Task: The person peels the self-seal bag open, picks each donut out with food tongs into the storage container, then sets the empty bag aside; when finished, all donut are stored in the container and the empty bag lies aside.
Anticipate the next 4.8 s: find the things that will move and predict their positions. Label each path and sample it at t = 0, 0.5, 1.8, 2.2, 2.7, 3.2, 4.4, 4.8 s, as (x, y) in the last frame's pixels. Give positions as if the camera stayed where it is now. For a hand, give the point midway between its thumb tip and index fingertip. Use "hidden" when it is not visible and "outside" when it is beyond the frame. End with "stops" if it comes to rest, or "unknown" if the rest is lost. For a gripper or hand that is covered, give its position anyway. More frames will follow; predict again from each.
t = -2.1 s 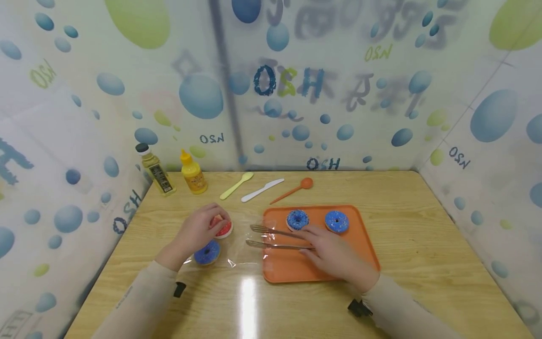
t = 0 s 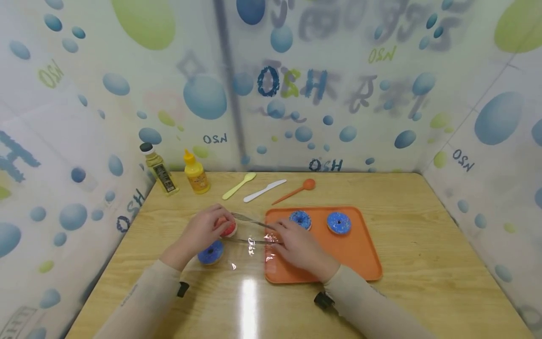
metal food tongs: (257, 234) (268, 235) (340, 247) (360, 251) (382, 255) (384, 257) (308, 243) (286, 245)
red sprinkled donut: (226, 227) (234, 229) (297, 240) (317, 246) (336, 250) stops
right hand: (263, 235) (272, 237) (347, 251) (369, 255) (391, 259) (393, 260) (316, 247) (292, 247)

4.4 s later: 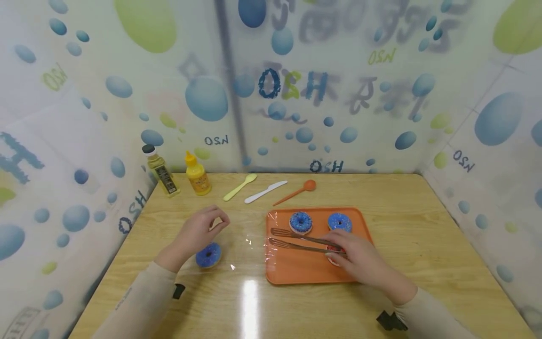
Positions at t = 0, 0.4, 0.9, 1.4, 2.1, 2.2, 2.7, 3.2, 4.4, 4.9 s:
metal food tongs: (309, 244) (287, 245) (265, 249) (255, 247) (253, 248) (253, 248) (262, 247) (289, 246) (338, 258) (343, 260)
blue sprinkled donut: (209, 255) (209, 255) (209, 255) (209, 255) (209, 252) (210, 252) (218, 249) (245, 244) (292, 251) (295, 253)
left hand: (224, 223) (225, 223) (224, 222) (224, 224) (225, 225) (224, 226) (222, 226) (221, 226) (215, 227) (211, 229)
right hand: (317, 248) (294, 248) (269, 250) (258, 248) (258, 249) (258, 249) (267, 248) (294, 248) (344, 262) (349, 265)

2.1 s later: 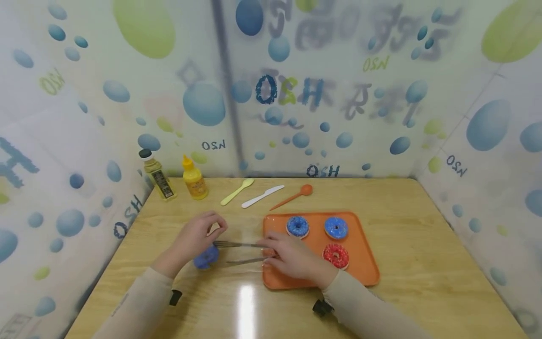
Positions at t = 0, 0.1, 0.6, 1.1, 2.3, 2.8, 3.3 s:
metal food tongs: (250, 252) (250, 252) (259, 251) (286, 249) (335, 261) (340, 264) (357, 252)
blue sprinkled donut: (206, 256) (206, 256) (215, 253) (241, 248) (288, 255) stops
clear self-seal plastic bag: (231, 249) (231, 248) (230, 248) (230, 248) (226, 248) (222, 250) (218, 252)
left hand: (221, 229) (221, 230) (219, 230) (218, 230) (212, 231) (208, 234) (204, 237)
right hand: (254, 253) (255, 253) (264, 252) (291, 252) (341, 265) (346, 269) (362, 258)

